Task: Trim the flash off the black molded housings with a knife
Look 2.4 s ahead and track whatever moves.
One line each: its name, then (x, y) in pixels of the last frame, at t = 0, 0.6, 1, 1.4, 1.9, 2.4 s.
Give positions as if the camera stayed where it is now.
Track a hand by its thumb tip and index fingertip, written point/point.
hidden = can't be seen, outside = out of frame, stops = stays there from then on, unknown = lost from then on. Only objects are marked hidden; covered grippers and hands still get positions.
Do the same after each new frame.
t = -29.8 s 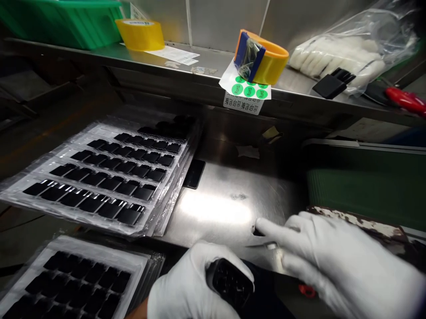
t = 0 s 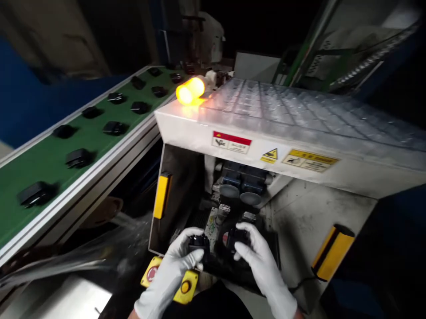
black molded housing: (198, 245) (224, 203) (225, 203) (220, 204) (217, 204) (204, 220)
black molded housing: (238, 240) (249, 214) hidden hidden hidden hidden
left hand: (203, 247)/(201, 231) (230, 207)/(230, 202) (230, 207)/(231, 201) (228, 206)/(230, 201) (226, 207)/(225, 198) (201, 214)/(215, 221)
right hand: (239, 241)/(238, 225) (251, 215)/(247, 208) (235, 192)/(230, 183) (211, 188)/(213, 194) (217, 195)/(215, 194) (208, 215)/(209, 193)

